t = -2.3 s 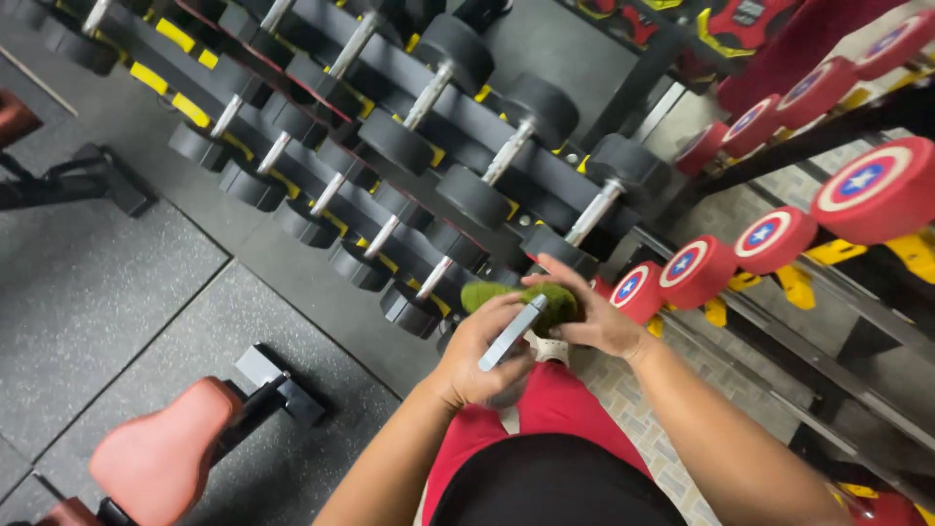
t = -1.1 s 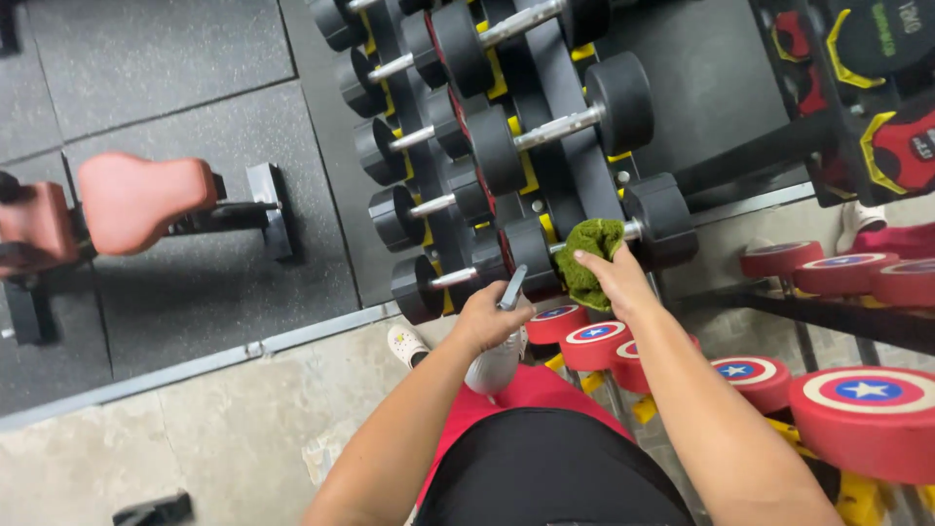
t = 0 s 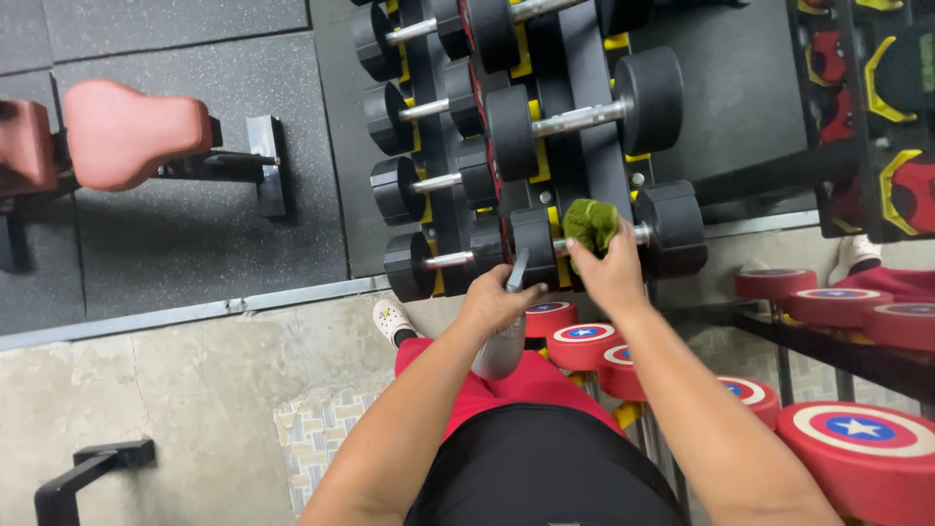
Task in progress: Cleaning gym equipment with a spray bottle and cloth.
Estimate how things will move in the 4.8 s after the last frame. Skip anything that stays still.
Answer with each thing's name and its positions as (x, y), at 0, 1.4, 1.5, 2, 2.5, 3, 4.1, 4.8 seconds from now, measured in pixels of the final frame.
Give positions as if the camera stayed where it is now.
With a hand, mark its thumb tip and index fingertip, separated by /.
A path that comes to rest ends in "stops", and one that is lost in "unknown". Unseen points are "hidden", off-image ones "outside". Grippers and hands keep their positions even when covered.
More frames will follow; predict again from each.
translucent spray bottle with grey trigger: (503, 330) (457, 359) (452, 358) (485, 307) (523, 343) (534, 359) (545, 309) (542, 307)
green cleaning cloth: (590, 226) (534, 231) (561, 237) (566, 289) (649, 340) (621, 354) (623, 211) (619, 192)
left hand: (543, 289)/(521, 283) (488, 321)/(480, 300) (485, 324)/(478, 306) (529, 284)/(525, 268) (573, 334)/(572, 310) (585, 355)/(590, 331) (594, 284)/(582, 261) (594, 278)/(576, 262)
right hand: (570, 244)/(585, 215) (521, 240)/(527, 239) (524, 256)/(530, 252) (551, 331)/(555, 328) (639, 344)/(668, 342) (644, 343)/(642, 338) (611, 246)/(632, 213) (599, 229)/(600, 203)

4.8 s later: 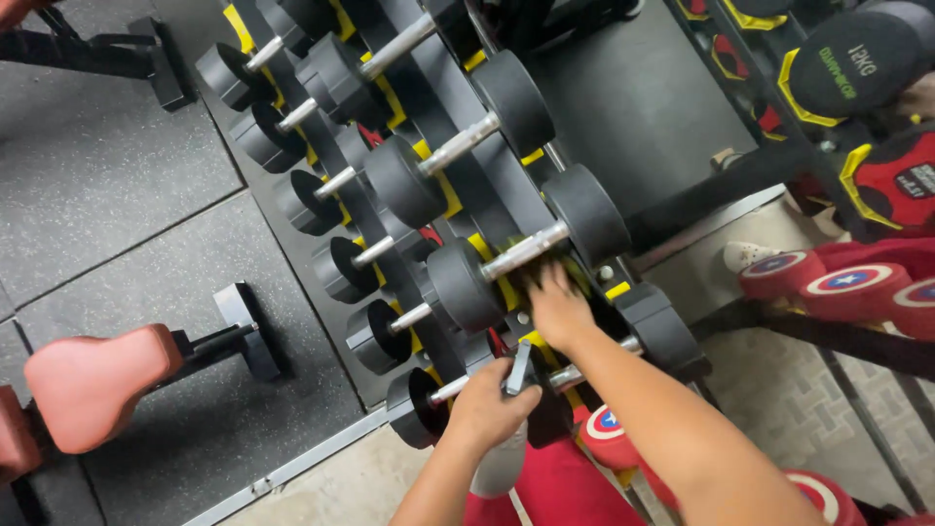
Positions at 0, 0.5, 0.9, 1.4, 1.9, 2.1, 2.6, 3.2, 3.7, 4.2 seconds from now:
translucent spray bottle with grey trigger: (501, 435) (514, 464) (516, 465) (513, 460) (512, 486) (523, 472) (554, 442) (517, 448) (546, 454) (540, 452)
green cleaning cloth: (544, 264) (549, 248) (575, 304) (603, 374) (571, 330) (606, 387) (662, 354) (589, 337) (649, 397) (621, 329)
left hand: (537, 391)/(519, 370) (552, 422)/(535, 392) (559, 427)/(543, 393) (561, 431)/(551, 404) (560, 462)/(550, 430) (575, 446)/(565, 412) (606, 415)/(593, 377) (564, 415)/(551, 387) (602, 433)/(587, 404) (589, 422)/(571, 397)
right hand: (539, 305)/(531, 279) (545, 290)/(542, 269) (593, 324)/(590, 322) (598, 398)/(599, 363) (580, 372)/(574, 343) (610, 427)/(602, 398) (644, 399)/(647, 365) (585, 374)/(574, 356) (650, 397)/(654, 383) (622, 344)/(619, 327)

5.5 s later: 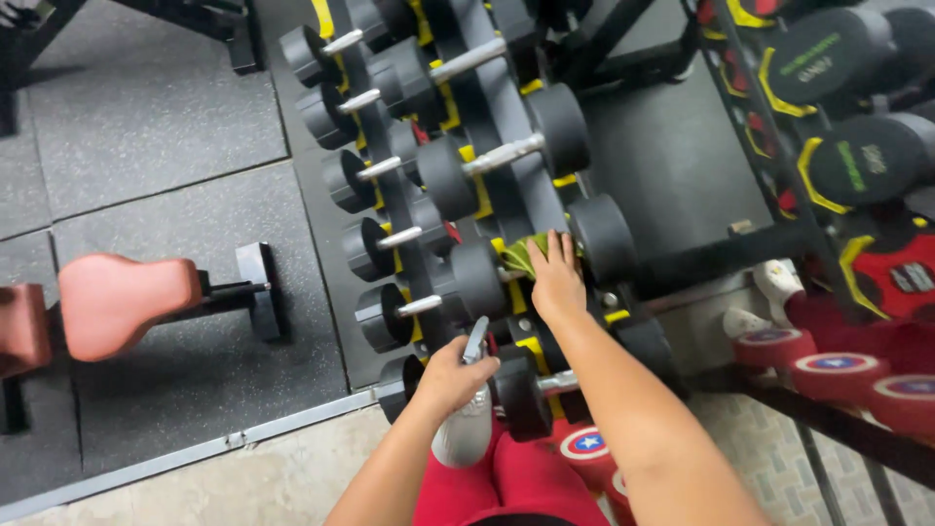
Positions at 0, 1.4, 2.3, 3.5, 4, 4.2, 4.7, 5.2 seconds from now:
translucent spray bottle with grey trigger: (465, 406) (461, 373) (456, 397) (494, 385) (492, 368) (490, 355) (493, 365) (504, 393)
green cleaning cloth: (536, 253) (537, 295) (469, 269) (546, 269) (536, 253) (543, 223) (543, 254) (572, 317)
left hand: (495, 362)/(482, 355) (488, 325)/(476, 329) (477, 354)/(472, 348) (526, 344)/(515, 334) (523, 323)/(511, 313) (520, 311)/(510, 302) (525, 321)/(515, 314) (540, 353)/(528, 344)
right hand: (543, 280)/(531, 242) (540, 303)/(546, 273) (467, 268)/(472, 257) (554, 295)/(541, 269) (529, 280)/(531, 250) (522, 246)/(522, 214) (551, 261)/(552, 257) (584, 342)/(577, 315)

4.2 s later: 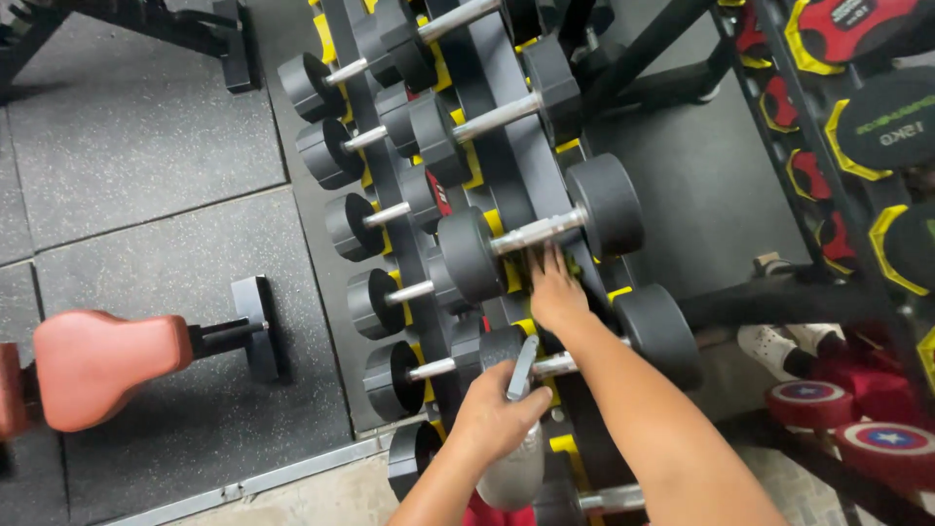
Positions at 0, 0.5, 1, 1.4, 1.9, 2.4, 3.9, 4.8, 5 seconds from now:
translucent spray bottle with grey trigger: (511, 444) (515, 454) (528, 484) (535, 470) (543, 479) (574, 453) (600, 426) (560, 434) (567, 430)
green cleaning cloth: (558, 263) (558, 295) (599, 378) (578, 317) (570, 306) (639, 398) (692, 333) (630, 351) (662, 361)
left hand: (545, 392)/(531, 375) (551, 403)/(536, 387) (570, 437)/(553, 420) (580, 427)/(560, 411) (582, 453)/(564, 429) (625, 412)/(602, 388) (641, 378)/(617, 360) (602, 392)/(586, 367) (615, 391)/(599, 367)
right hand: (535, 289)/(534, 253) (567, 303)/(568, 297) (615, 406)/(605, 377) (562, 363)/(581, 323) (581, 340)/(574, 304) (663, 425)/(652, 394) (690, 365)/(714, 331) (648, 392)/(633, 371) (684, 373)/(673, 355)

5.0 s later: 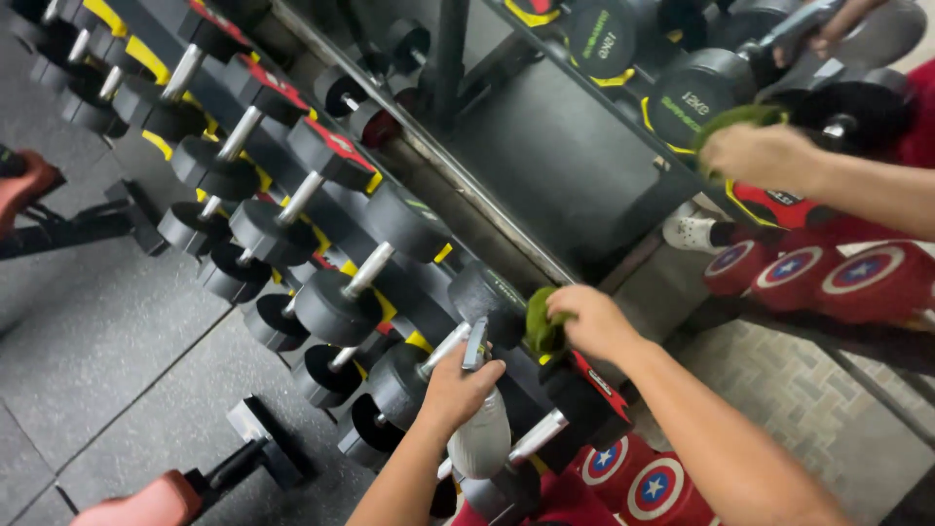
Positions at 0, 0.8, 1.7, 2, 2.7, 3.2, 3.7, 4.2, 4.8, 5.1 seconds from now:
translucent spray bottle with grey trigger: (476, 416) (485, 407) (444, 449) (408, 485) outside outside (198, 487) (202, 425) (196, 344) (202, 327)
green cleaning cloth: (545, 321) (519, 291) (456, 270) (409, 346) (429, 317) (483, 338) (449, 374) (405, 357) (334, 295) (411, 334)
left hand: (500, 367)/(489, 351) (503, 353)/(490, 344) (450, 393)/(439, 384) (414, 427)/(405, 417) outside/(259, 524) outside (238, 454)/(246, 426) (251, 409)/(261, 382) (242, 350)/(264, 328) (245, 337)/(263, 322)
right hand: (567, 323)/(551, 313) (516, 279)/(511, 289) (464, 291)/(458, 255) (441, 355)/(419, 331) (427, 343)/(423, 307) (483, 337)/(495, 324) (490, 379)/(484, 345) (419, 364)/(414, 345) (312, 299)/(349, 291) (415, 326)/(427, 325)

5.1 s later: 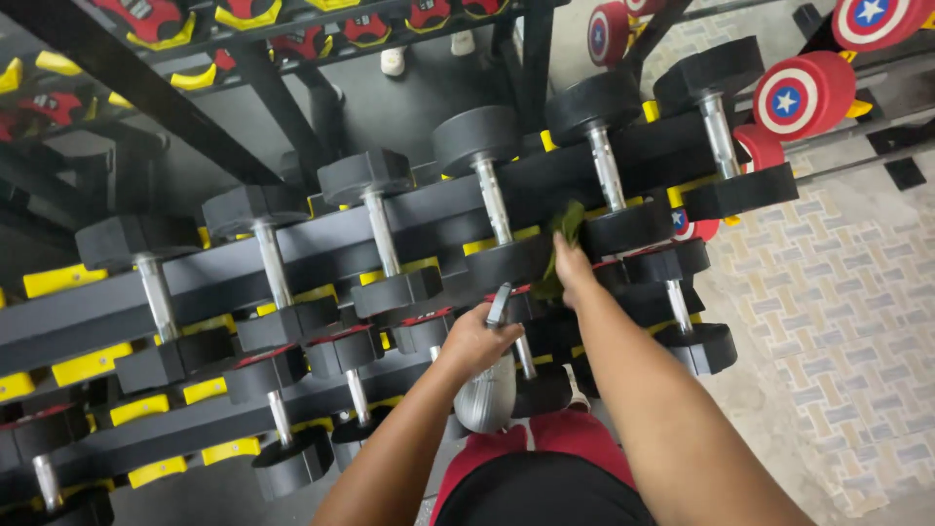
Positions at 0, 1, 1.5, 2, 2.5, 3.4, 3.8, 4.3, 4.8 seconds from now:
translucent spray bottle with grey trigger: (486, 376) (533, 362) (530, 365) (512, 368) (505, 379) (490, 391) (502, 393) (498, 407) (517, 382)
green cleaning cloth: (560, 248) (563, 270) (559, 271) (555, 241) (548, 247) (552, 307) (512, 273) (499, 284) (559, 255)
left hand: (520, 330)/(507, 324) (564, 315)/(540, 308) (552, 317)/(536, 317) (533, 323)/(516, 319) (527, 336)/(511, 326) (499, 341)/(486, 336) (501, 344)/(489, 336) (486, 361)/(474, 353) (507, 333)/(491, 328)
right hand: (558, 233)/(556, 237) (571, 258)/(555, 258) (566, 259)/(550, 258) (549, 263)/(556, 245) (555, 266)/(564, 242) (571, 287)/(555, 286) (535, 313)/(496, 286) (510, 315)/(497, 301) (593, 301)/(585, 292)

